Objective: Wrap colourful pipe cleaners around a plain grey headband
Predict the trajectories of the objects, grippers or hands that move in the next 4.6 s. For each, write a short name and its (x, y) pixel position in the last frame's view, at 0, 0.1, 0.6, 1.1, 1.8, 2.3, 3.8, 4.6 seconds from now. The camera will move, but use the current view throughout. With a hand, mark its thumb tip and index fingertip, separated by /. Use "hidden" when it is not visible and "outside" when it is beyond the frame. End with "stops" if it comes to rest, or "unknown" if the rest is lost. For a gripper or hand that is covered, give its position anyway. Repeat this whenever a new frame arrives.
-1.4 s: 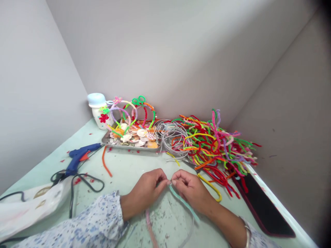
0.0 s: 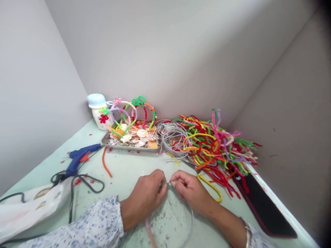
grey headband partly wrapped in pink: (171, 184) (171, 183) (172, 176) (173, 180) stops
mint green pipe cleaner: (166, 184) (165, 183) (174, 184) (169, 181) (169, 184) (175, 174) (182, 173) (183, 186)
left hand: (163, 185)/(164, 185) (165, 184)/(165, 185) (165, 176)/(165, 180) (169, 180)/(166, 184) (167, 185)/(166, 186) (167, 178)/(164, 180) stops
right hand: (172, 182)/(172, 186) (173, 181)/(173, 185) (177, 171)/(175, 172) (173, 183)/(169, 181) (175, 184)/(167, 183) (184, 172)/(180, 176) (172, 183)/(173, 184) (174, 183)/(171, 184)

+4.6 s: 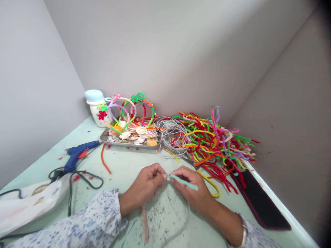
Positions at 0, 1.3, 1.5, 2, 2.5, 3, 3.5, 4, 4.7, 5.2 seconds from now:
grey headband partly wrapped in pink: (171, 177) (170, 176) (170, 176) (170, 180) (172, 197) (174, 207) (175, 210) (177, 188) (174, 166) (176, 169)
mint green pipe cleaner: (182, 181) (175, 196) (175, 196) (177, 201) (182, 223) (182, 240) (179, 240) (172, 193) (170, 170) (172, 174)
left hand: (167, 175)/(165, 179) (167, 174)/(164, 178) (167, 173)/(165, 177) (170, 175)/(166, 183) (173, 195)/(167, 202) (175, 211)/(170, 212) (173, 211)/(172, 212) (166, 188)/(167, 190) (169, 170)/(170, 175) (172, 171)/(169, 173)
right hand: (173, 179)/(170, 180) (177, 178)/(169, 180) (177, 178)/(170, 179) (174, 183)/(169, 185) (177, 202)/(173, 203) (176, 213)/(178, 211) (177, 213)/(178, 211) (187, 189)/(179, 188) (171, 172)/(169, 170) (176, 171)/(172, 172)

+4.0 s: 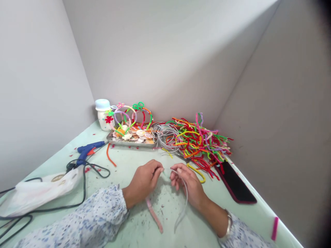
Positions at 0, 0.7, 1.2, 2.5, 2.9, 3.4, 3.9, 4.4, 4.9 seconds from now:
grey headband partly wrapped in pink: (170, 169) (169, 156) (170, 158) (168, 165) stops
mint green pipe cleaner: (167, 173) (165, 159) (167, 162) (173, 165) (166, 169) (166, 170) (171, 162) (170, 156) (170, 156)
left hand: (162, 169)/(163, 172) (165, 158)/(165, 164) (166, 159)/(165, 162) (167, 165)/(165, 168) (166, 167)/(163, 170) (167, 169)/(165, 171) (166, 164)/(164, 167) stops
right hand: (178, 169)/(172, 170) (166, 160)/(165, 160) (170, 160)/(167, 161) (171, 165)/(168, 166) (170, 167)/(168, 168) (170, 168)/(167, 169) (171, 165)/(170, 158) (174, 157)/(170, 163) (170, 164)/(170, 169)

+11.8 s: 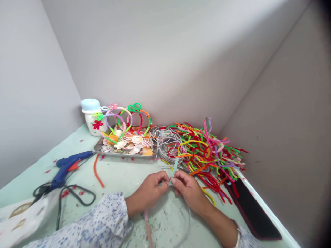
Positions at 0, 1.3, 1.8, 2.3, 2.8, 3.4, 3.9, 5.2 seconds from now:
mint green pipe cleaner: (174, 169) (169, 169) (168, 168) (169, 176) (169, 173) (168, 185) (168, 183) (173, 197)
left hand: (167, 185)/(169, 187) (166, 181)/(166, 181) (167, 179)/(167, 178) (165, 182)/(168, 181) (166, 180)/(167, 178) (165, 181)/(169, 180) (167, 172)/(167, 180) (169, 178)/(166, 185)

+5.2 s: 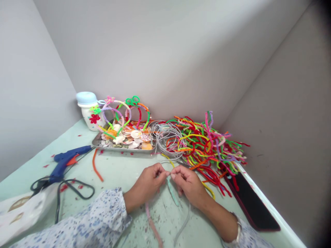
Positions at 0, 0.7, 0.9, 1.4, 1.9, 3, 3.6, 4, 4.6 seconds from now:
mint green pipe cleaner: (172, 190) (173, 189) (172, 185) (172, 183) (173, 188) (169, 174) stops
right hand: (172, 175)/(172, 178) (172, 174)/(172, 177) (174, 171)/(173, 174) (175, 169)/(172, 171) (171, 176)/(169, 173) (174, 177)/(169, 175) (174, 177)/(169, 175) (175, 178)/(169, 176) (175, 175)/(174, 171)

